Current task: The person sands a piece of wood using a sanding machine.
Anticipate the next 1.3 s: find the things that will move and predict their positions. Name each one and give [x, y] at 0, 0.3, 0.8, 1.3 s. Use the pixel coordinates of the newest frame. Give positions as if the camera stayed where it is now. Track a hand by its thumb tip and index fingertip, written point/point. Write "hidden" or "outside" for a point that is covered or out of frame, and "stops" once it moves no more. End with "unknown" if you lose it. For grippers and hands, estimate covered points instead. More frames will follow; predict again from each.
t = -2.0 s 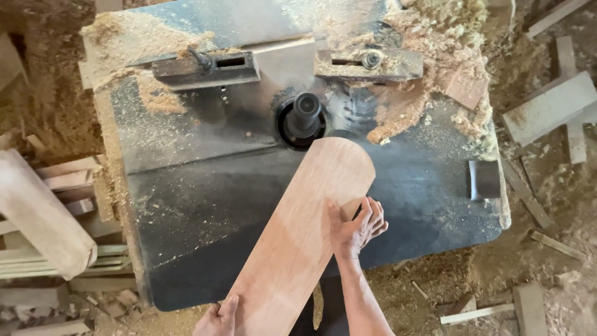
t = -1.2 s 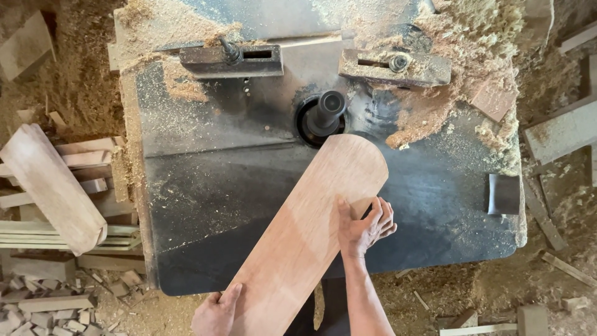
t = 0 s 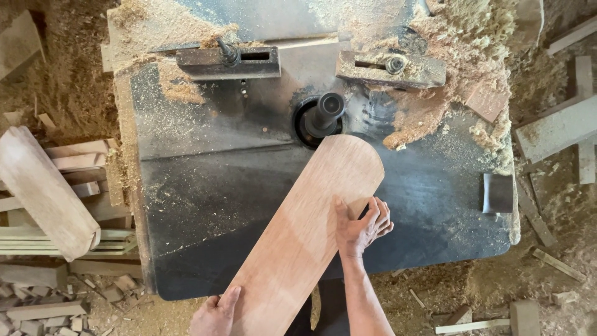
left hand: [235, 285]/[225, 305] [237, 288]/[227, 309] [239, 291]/[230, 313] [241, 293]/[233, 316]

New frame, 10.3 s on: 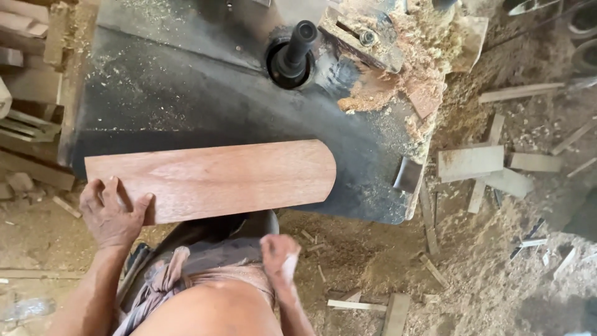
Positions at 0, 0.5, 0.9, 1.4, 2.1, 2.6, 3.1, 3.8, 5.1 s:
wooden plank with one rounded end: [211, 179] [209, 181] [215, 177] [217, 176] [215, 179] [215, 177] [226, 179] [225, 182] [263, 195]
left hand: [147, 196]/[112, 179] [121, 192]/[75, 204] [141, 197]/[105, 198] [142, 184]/[107, 192] [138, 186]/[103, 193] [140, 185]/[104, 193] [174, 226]/[161, 194] [168, 214]/[164, 198] [195, 227]/[190, 248]
right hand: [270, 237]/[268, 237] [358, 209]/[361, 205] [337, 194]/[343, 187] [344, 185]/[348, 180] [350, 164]/[350, 160] [334, 200]/[340, 192] [322, 199]/[333, 188] [333, 207]/[336, 197] [306, 169]/[327, 168]

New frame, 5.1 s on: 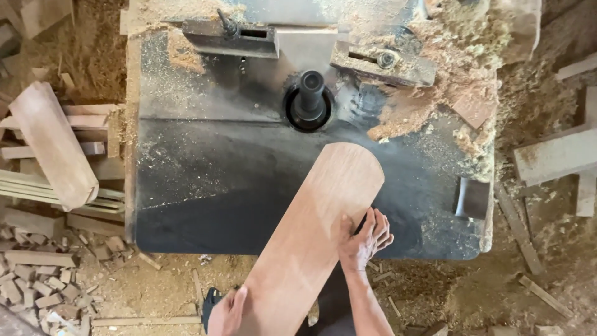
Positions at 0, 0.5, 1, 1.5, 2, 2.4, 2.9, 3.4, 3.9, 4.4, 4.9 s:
wooden plank with one rounded end: [306, 247] [308, 232] [297, 222] [296, 220] [295, 219] [295, 220] [294, 219] [294, 219] [294, 219] [294, 222] [294, 225]
left hand: [245, 287]/[244, 308] [239, 276]/[236, 290] [232, 265]/[226, 285] [230, 263]/[226, 284] [229, 263]/[225, 285] [231, 264]/[224, 283] [231, 263]/[224, 283] [230, 263]/[225, 284] [230, 264]/[223, 285] [232, 268]/[226, 289] [234, 272]/[231, 290]
right hand: [345, 217]/[370, 211] [341, 196]/[369, 195] [332, 185]/[361, 184] [332, 184]/[360, 183] [330, 183]/[358, 182] [330, 184]/[358, 182] [331, 184]/[357, 182] [329, 183]/[356, 180] stops

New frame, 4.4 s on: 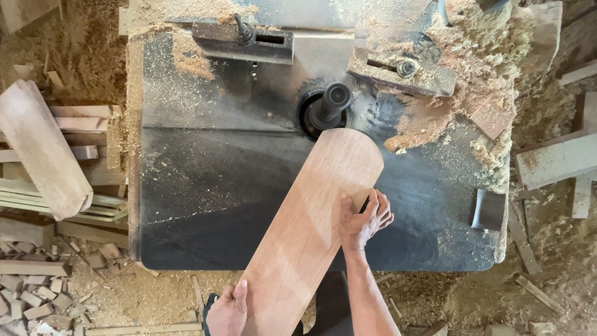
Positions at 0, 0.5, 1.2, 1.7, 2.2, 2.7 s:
left hand: [242, 282]/[236, 303] [244, 285]/[240, 303] [248, 288]/[244, 299] [252, 291]/[253, 309] [254, 292]/[253, 315] [254, 296]/[257, 319]

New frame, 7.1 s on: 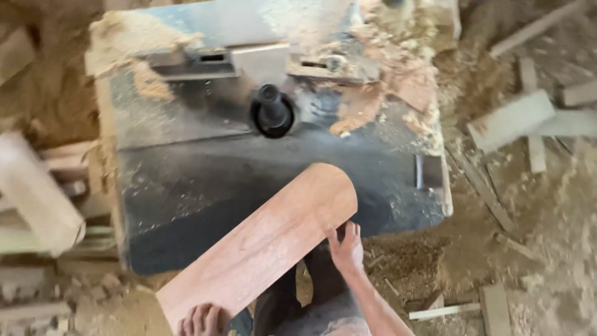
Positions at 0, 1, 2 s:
wooden plank with one rounded end: [258, 249] [234, 238] [234, 240]
left hand: [218, 310]/[218, 307] [156, 263]/[127, 272] [155, 262]/[138, 272]

